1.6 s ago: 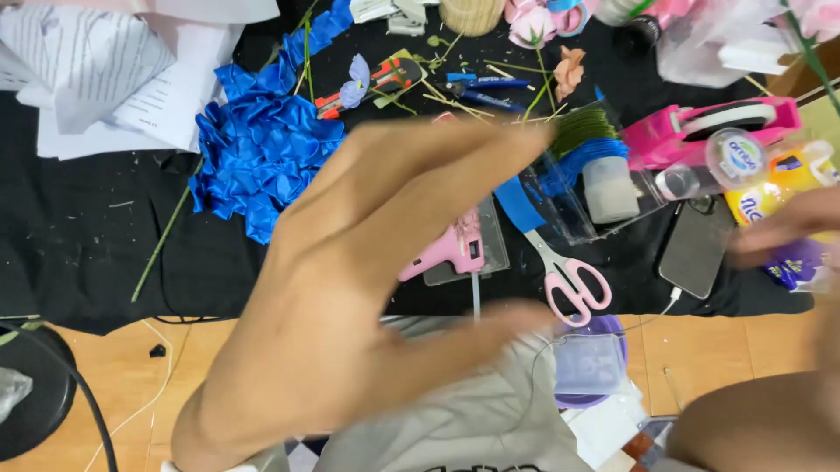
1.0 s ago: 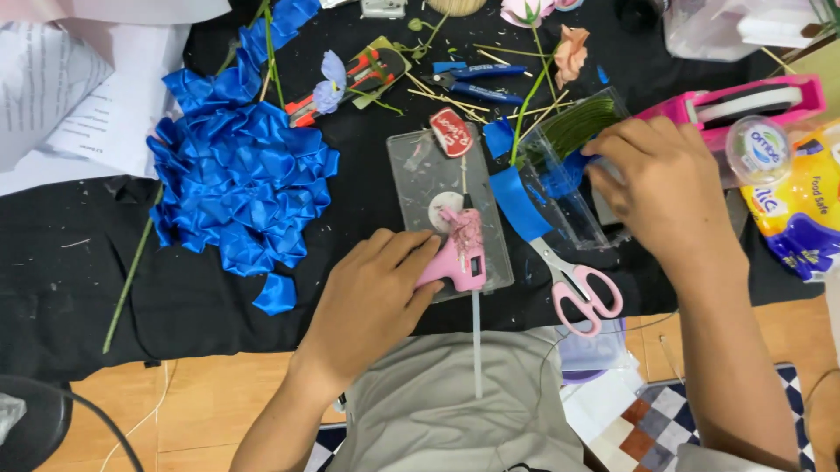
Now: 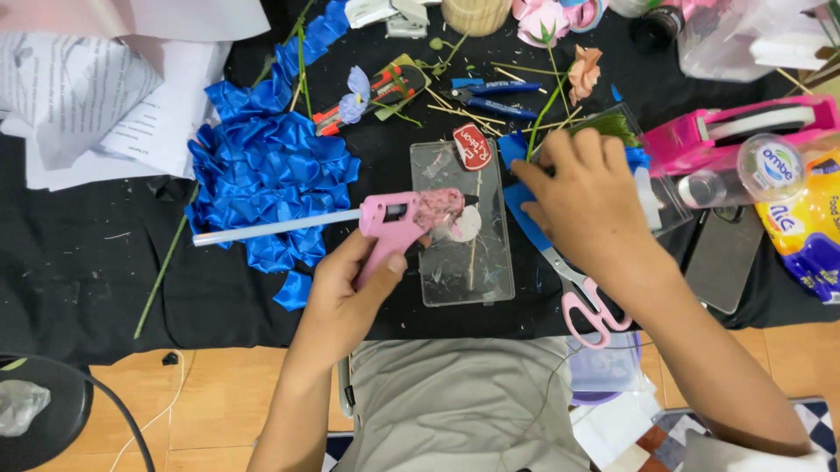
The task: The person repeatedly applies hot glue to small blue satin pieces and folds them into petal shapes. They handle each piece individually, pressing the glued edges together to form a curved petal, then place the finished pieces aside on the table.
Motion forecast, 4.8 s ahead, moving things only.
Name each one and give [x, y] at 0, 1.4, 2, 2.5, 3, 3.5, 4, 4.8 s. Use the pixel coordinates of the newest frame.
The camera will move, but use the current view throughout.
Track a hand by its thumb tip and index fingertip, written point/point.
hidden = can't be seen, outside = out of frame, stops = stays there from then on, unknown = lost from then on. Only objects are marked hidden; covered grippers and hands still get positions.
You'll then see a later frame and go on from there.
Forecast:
pink hot glue gun: [400, 220] [362, 257] [369, 288] [401, 311] [401, 306] [395, 317] [401, 311] [449, 267]
blue satin ribbon piece: [525, 216] [450, 308] [495, 272] [497, 272] [492, 275] [496, 254] [492, 259] [504, 269]
left hand: [397, 256]/[412, 231] [432, 294]/[409, 251] [396, 307]/[350, 248] [403, 326]/[377, 265] [402, 323]/[383, 268] [401, 326]/[380, 269] [402, 324]/[386, 273] [451, 299]/[453, 277]
right hand: [529, 201]/[523, 166] [462, 291]/[492, 219] [489, 286]/[482, 255] [477, 291]/[482, 246] [475, 297]/[477, 249] [482, 282]/[487, 225] [479, 287]/[483, 230] [499, 288]/[512, 236]

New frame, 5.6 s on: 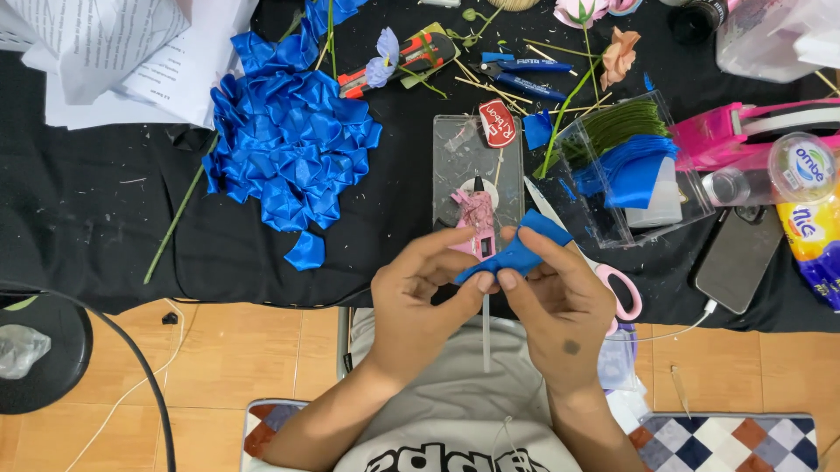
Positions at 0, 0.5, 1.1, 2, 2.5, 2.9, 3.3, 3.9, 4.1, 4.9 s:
blue satin ribbon piece: [517, 250] [520, 248] [519, 252] [505, 250] [490, 278] [508, 272] [502, 265] [495, 258] [488, 264] [498, 281]
left hand: [491, 279]/[475, 236] [492, 280]/[492, 257] [488, 287]/[491, 279] [476, 266]/[483, 249] [465, 266]/[470, 243] [498, 292]/[478, 212] [505, 283]/[490, 224] [502, 282]/[488, 225] [495, 278]/[479, 221] [497, 301]/[491, 210]
right hand: [503, 276]/[525, 233] [501, 277]/[521, 231] [499, 288]/[512, 239] [503, 292]/[522, 241] [507, 295]/[502, 287] [516, 286]/[552, 277] [516, 283]/[539, 259] [517, 284]/[540, 252] [523, 287]/[515, 278] [514, 290]/[519, 282]

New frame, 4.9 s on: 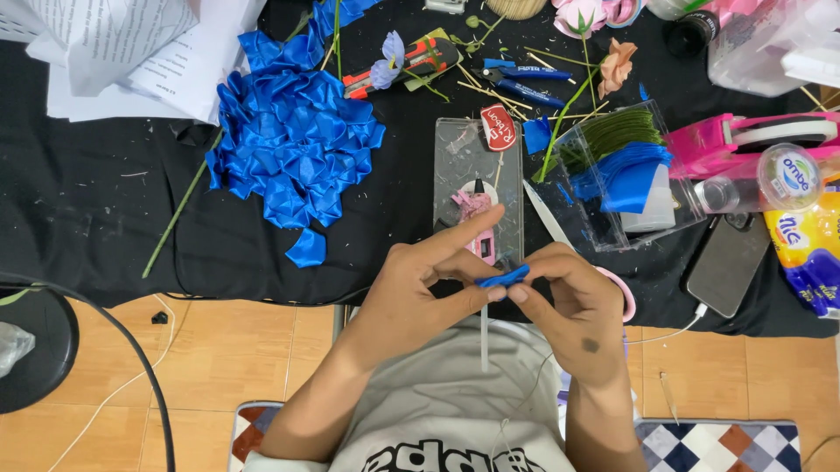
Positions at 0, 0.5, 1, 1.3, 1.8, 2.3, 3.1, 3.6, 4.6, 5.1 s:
pink hot glue gun: [474, 228] [474, 228] [474, 228] [474, 228] [474, 228] [474, 228] [468, 231] [445, 231] [464, 249] [459, 265]
blue satin ribbon piece: [503, 277] [511, 271] [509, 263] [515, 268] [514, 256] hidden hidden hidden hidden hidden
blue satin ribbon piece: [631, 180] [631, 180] [631, 180] [631, 180] [631, 180] [627, 178] [585, 214] [552, 223] [544, 223] [555, 217]
left hand: [503, 295]/[499, 206] [498, 283]/[496, 277] [499, 277]/[501, 278] [501, 286]/[500, 289] [483, 273]/[494, 244] [297, 169]/[299, 149] [441, 250]/[444, 219] [411, 260]/[427, 229] [431, 266]/[446, 248] [434, 281]/[444, 256]
right hand: [518, 286]/[522, 278] [532, 298]/[536, 252] [522, 278]/[518, 276] [524, 283]/[519, 290] [520, 271]/[513, 275] [676, 189]/[645, 164] [571, 225]/[576, 218] [547, 236]/[552, 206] [540, 239]/[544, 203] [548, 234]/[556, 196]

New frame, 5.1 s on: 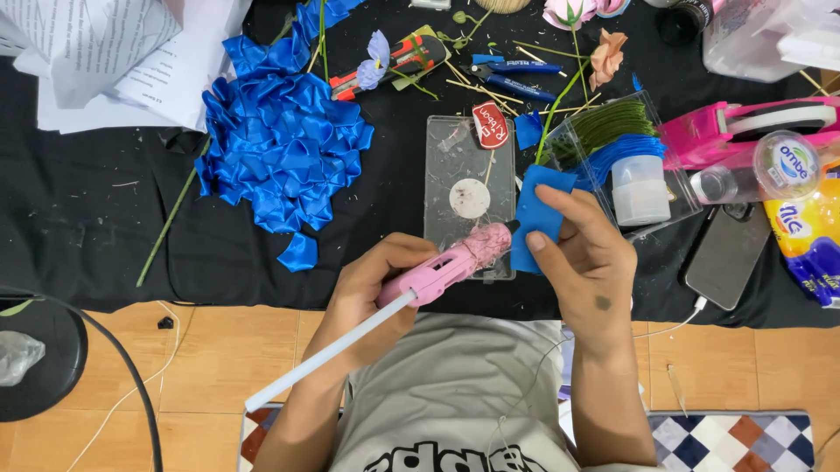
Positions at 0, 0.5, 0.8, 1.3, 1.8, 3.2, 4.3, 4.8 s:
pink hot glue gun: [440, 271] [440, 268] [454, 232] [451, 218] stops
blue satin ribbon piece: [539, 218] [536, 222] [533, 225] [525, 226] [516, 231] [517, 244] [507, 246] [474, 245]
left hand: [418, 287]/[429, 261] [419, 284]/[428, 258] [431, 245]/[431, 220] [492, 273]/[511, 262] [490, 266]/[476, 259] [488, 287]/[499, 270] [483, 277]/[462, 211] [442, 241]/[443, 223]
right hand: [536, 234]/[542, 196] [533, 239]/[537, 201] [550, 240]/[555, 201] [523, 248]/[542, 204] [504, 260]/[527, 215] [518, 261]/[536, 227] [495, 279]/[515, 231] [508, 261]/[509, 224]

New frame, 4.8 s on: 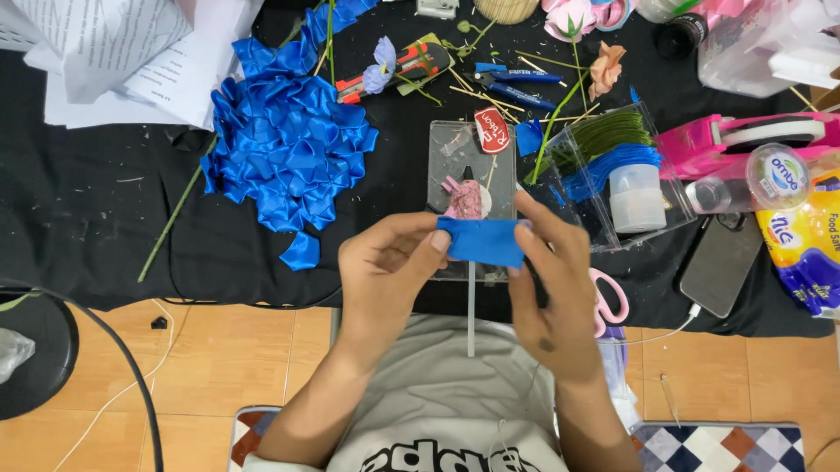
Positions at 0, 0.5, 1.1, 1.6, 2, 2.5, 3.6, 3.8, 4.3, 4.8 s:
pink hot glue gun: [461, 210] [461, 210] [461, 210] [461, 210] [461, 210] [461, 210] [461, 210] [464, 218] [462, 199] [479, 249]
blue satin ribbon piece: [482, 241] [484, 260] [494, 255] [491, 254] [501, 263] [491, 258] hidden hidden hidden hidden
blue satin ribbon piece: hidden hidden hidden hidden hidden hidden [599, 166] [613, 161] [535, 221] [546, 216]
left hand: [447, 240]/[447, 223] [468, 250]/[475, 229] [497, 271]/[493, 218] [496, 269]/[495, 224] [502, 276]/[503, 229] [506, 276]/[504, 225] [349, 180]/[325, 144] [437, 244]/[433, 196] [434, 222]/[432, 182] [477, 259]/[464, 244]
right hand: [511, 261]/[514, 224] [495, 276]/[534, 236] [511, 272]/[554, 219] [523, 283]/[512, 279] [511, 284]/[537, 266] [499, 282]/[513, 267] [620, 166]/[627, 150] [643, 152]/[647, 151] [546, 218]/[535, 206] [533, 232]/[541, 189]

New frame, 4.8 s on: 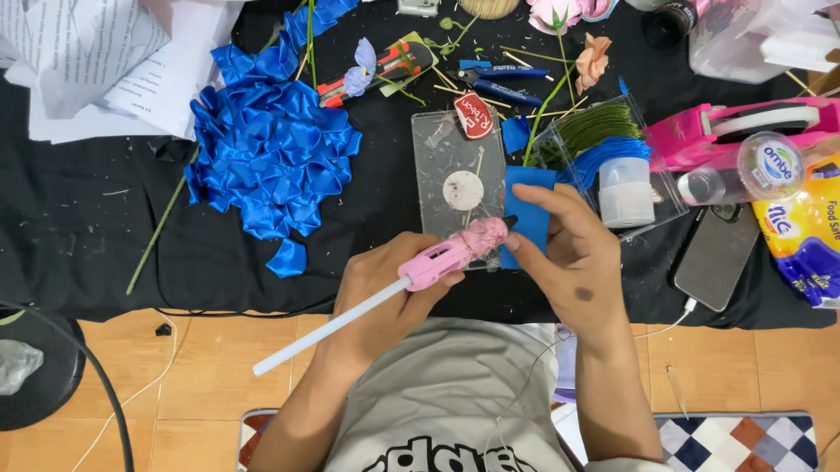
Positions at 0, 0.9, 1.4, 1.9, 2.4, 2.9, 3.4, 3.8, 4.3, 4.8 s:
pink hot glue gun: [446, 258] [438, 266] [431, 251] [443, 227] [440, 218] stops
blue satin ribbon piece: [528, 216] [529, 211] [525, 217] [522, 216] [504, 221] [509, 224] [513, 224] [505, 229] [526, 224] [495, 220]
left hand: [456, 264]/[444, 249] [450, 269]/[434, 256] [443, 257]/[431, 244] [421, 245]/[434, 204] [481, 259]/[478, 254] [481, 255]/[481, 242] [479, 277]/[493, 261] [484, 266]/[479, 222] [491, 273]/[480, 221] [465, 239]/[462, 217]
right hand: [515, 233]/[522, 189] [517, 231]/[527, 182] [516, 238]/[526, 189] [517, 242]/[529, 189] [500, 257]/[516, 198] [497, 253]/[513, 210] [503, 251]/[519, 203] [498, 263]/[507, 219] [511, 263]/[526, 213] [503, 257]/[510, 212]

